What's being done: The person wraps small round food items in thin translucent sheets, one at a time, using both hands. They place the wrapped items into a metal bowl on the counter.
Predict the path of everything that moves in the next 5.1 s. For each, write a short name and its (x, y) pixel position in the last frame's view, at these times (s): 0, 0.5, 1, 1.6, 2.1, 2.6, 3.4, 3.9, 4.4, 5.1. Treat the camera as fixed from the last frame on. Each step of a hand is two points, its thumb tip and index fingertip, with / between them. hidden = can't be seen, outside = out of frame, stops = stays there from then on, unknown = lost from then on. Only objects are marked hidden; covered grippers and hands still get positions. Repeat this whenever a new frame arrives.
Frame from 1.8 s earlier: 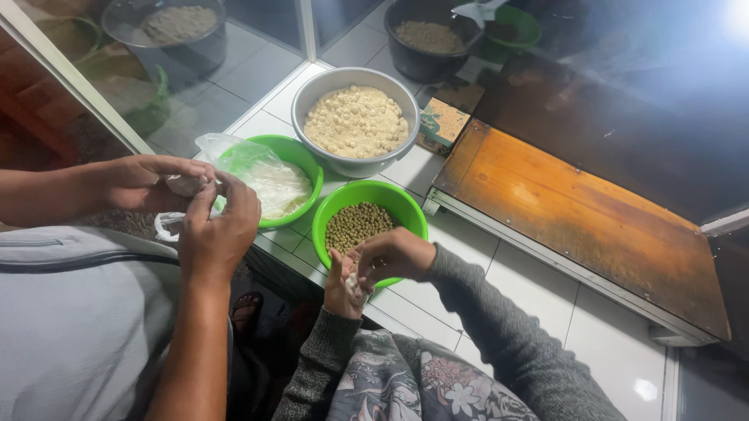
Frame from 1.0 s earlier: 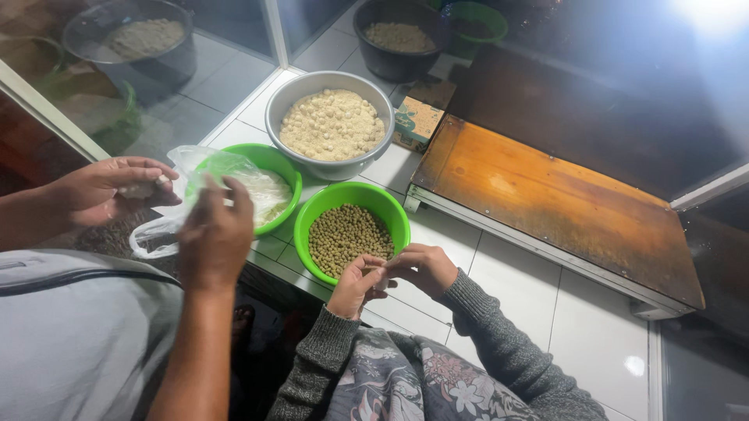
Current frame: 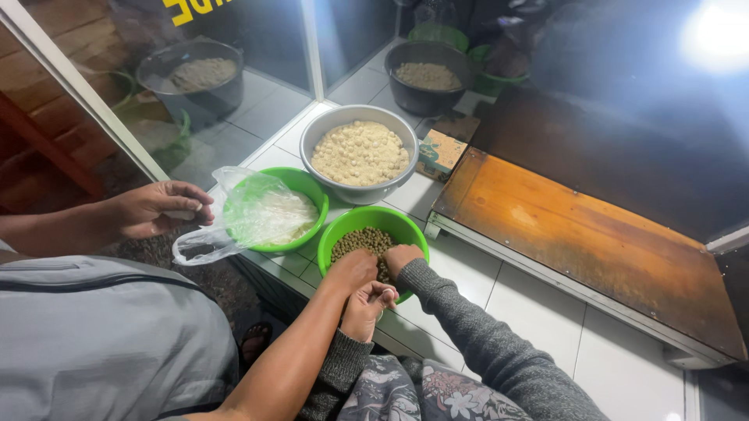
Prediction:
white dough lump: hidden hidden hidden (349, 312) (352, 297) (341, 311) (348, 302) (363, 306) (368, 313) (369, 320)
left hand: (371, 272)/(369, 276) (355, 260)/(353, 262) (238, 221)/(233, 207) (214, 211)/(210, 199) (231, 225)/(224, 210) (214, 179)/(209, 178) (216, 216)/(219, 202) (361, 273)/(366, 264) (361, 258)/(358, 255) (366, 273)/(377, 262)
right hand: (391, 265)/(389, 266) (397, 283)/(398, 270) (387, 294)/(382, 281) (367, 273)/(362, 267) (376, 299)/(374, 289) (394, 294)/(394, 280) (388, 281)/(387, 280) (374, 278)/(371, 264) (384, 292)/(380, 278) (385, 234)/(385, 222)

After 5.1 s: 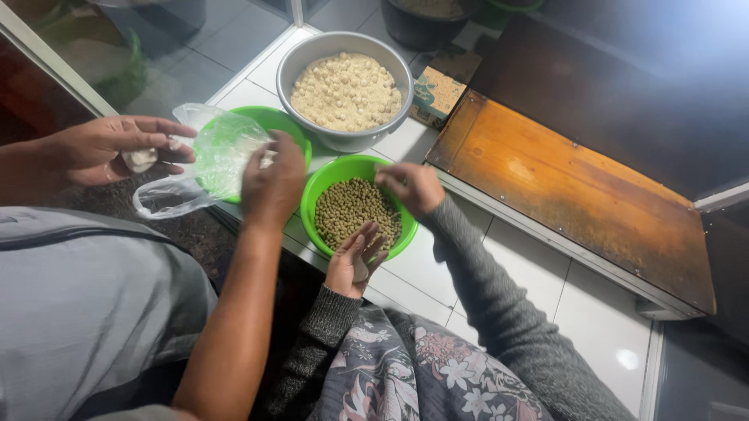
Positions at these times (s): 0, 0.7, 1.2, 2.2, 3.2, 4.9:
white dough lump: (359, 270) hidden hidden (335, 250) hidden hidden
left hand: (357, 223)/(368, 211) (387, 246)/(385, 244) (365, 236)/(369, 238) (341, 223)/(341, 215) (358, 230)/(357, 220) (218, 157)/(209, 144)
right hand: (378, 181)/(378, 169) (396, 253)/(391, 243) (381, 240)/(380, 227) (369, 241)/(371, 237) (369, 230)/(365, 221) (421, 279)/(415, 270)

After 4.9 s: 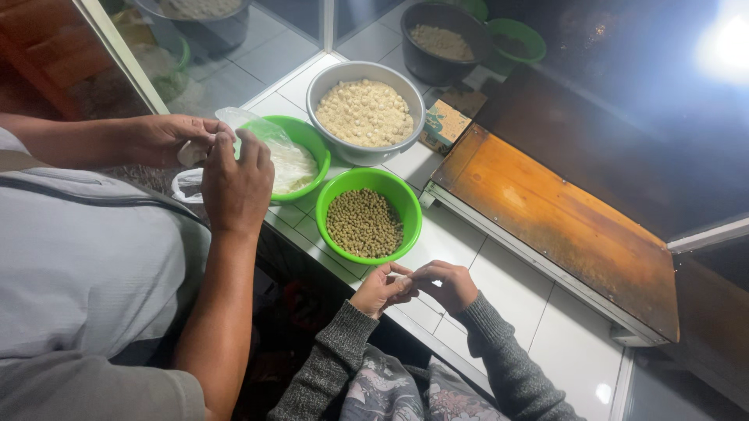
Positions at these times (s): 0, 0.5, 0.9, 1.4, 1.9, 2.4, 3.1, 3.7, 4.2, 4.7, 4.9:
white dough lump: hidden hidden (355, 290) (346, 279) hidden hidden (340, 288) hidden hidden (355, 276) (350, 266)
left hand: (255, 156)/(249, 144) (332, 228)/(334, 222) (361, 260)/(364, 259) (345, 253)/(348, 244) (366, 258)/(370, 249) (386, 258)/(382, 255) (343, 245)/(351, 242) (387, 251)/(390, 242) (356, 219)/(353, 222) (255, 150)/(256, 145) (258, 163)/(255, 143)
right hand: (417, 287)/(412, 278) (377, 274)/(373, 266) (350, 245)/(349, 239) (347, 245)/(342, 239) (374, 257)/(372, 244) (393, 266)/(391, 252) (362, 185)/(361, 177) (402, 272)/(398, 263) (391, 262)/(394, 254) (368, 239)/(372, 237) (360, 241)/(361, 239)

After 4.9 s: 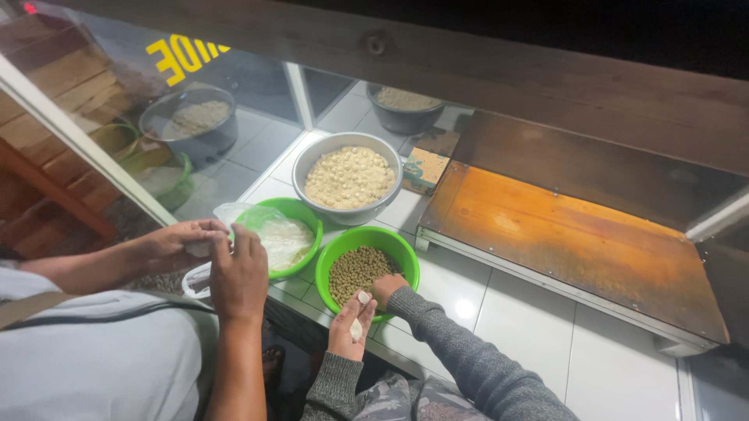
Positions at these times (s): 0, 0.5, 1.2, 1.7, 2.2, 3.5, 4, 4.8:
white dough lump: (356, 330) (352, 333) hidden hidden (342, 350) hidden hidden hidden
small flat dough piece: (364, 297) (349, 301) (370, 319) hidden hidden hidden hidden hidden
left hand: (253, 251)/(247, 234) (239, 238)/(233, 224) (246, 245)/(237, 232) (368, 323)/(377, 321) (260, 258)/(270, 250) (361, 268)/(361, 264) (396, 324)/(404, 326) (349, 301)/(350, 293)
right hand: (370, 299)/(371, 297) (375, 299)/(375, 296) (386, 319)/(380, 310) (378, 337)/(374, 324) (353, 285)/(347, 262) (416, 346)/(408, 337) (397, 322)/(390, 315) (365, 277)/(362, 271)

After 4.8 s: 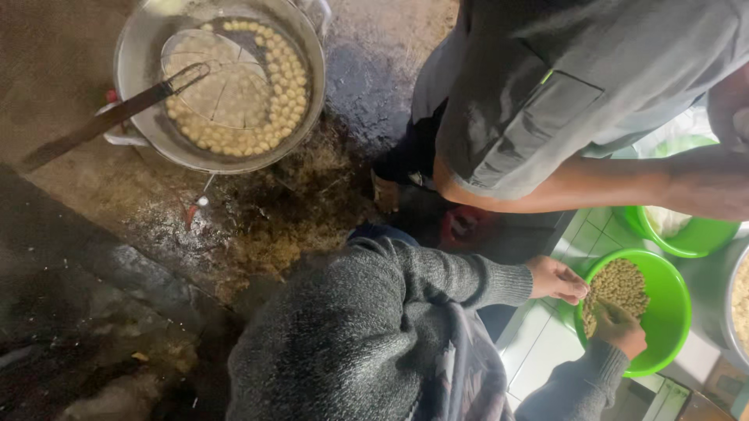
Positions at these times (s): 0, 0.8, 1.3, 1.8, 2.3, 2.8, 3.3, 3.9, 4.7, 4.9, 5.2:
white dough lump: hidden hidden hidden hidden hidden hidden (535, 277) (532, 293) hidden hidden hidden
left hand: (590, 289)/(594, 288) (555, 328)/(555, 326) (550, 313)/(551, 311) outside (573, 326)/(584, 328) (564, 294)/(550, 294) (563, 286)/(571, 284) (598, 286)/(595, 283) (596, 287)/(593, 281) (595, 285)/(594, 280) (589, 282)/(584, 277)
right hand: (600, 300)/(608, 298) (565, 339)/(584, 338) (556, 333)/(574, 329) (623, 312)/(623, 310) (568, 326)/(581, 326) (573, 342)/(590, 344) (577, 293)/(576, 291) (570, 311)/(573, 308) (609, 332)/(624, 334) (591, 330)/(609, 320) (592, 338)/(612, 332)

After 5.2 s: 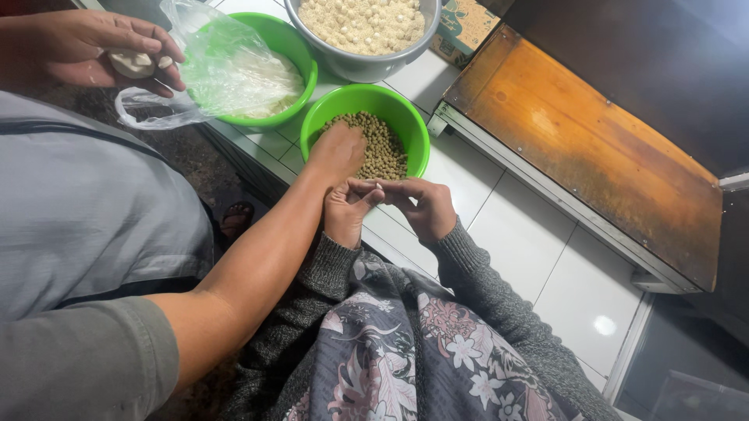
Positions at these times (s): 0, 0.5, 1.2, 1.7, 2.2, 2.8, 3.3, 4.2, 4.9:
white dough lump: hidden hidden (362, 205) (352, 213) (342, 219) hidden hidden hidden (353, 206)
left hand: (349, 159)/(345, 162) (363, 169)/(358, 172) (334, 179)/(366, 163) (388, 218)/(386, 216) (345, 195)/(348, 188) (357, 186)/(357, 176) (369, 191)/(370, 183) (375, 197)/(384, 200) (361, 155)/(358, 153)
right hand: (388, 198)/(380, 182) (389, 214)/(386, 197) (375, 210)/(370, 198) (411, 220)/(409, 216) (350, 185)/(340, 175) (377, 180)/(374, 171) (375, 197)/(367, 184) (379, 207)/(374, 188) (373, 198)/(365, 185)

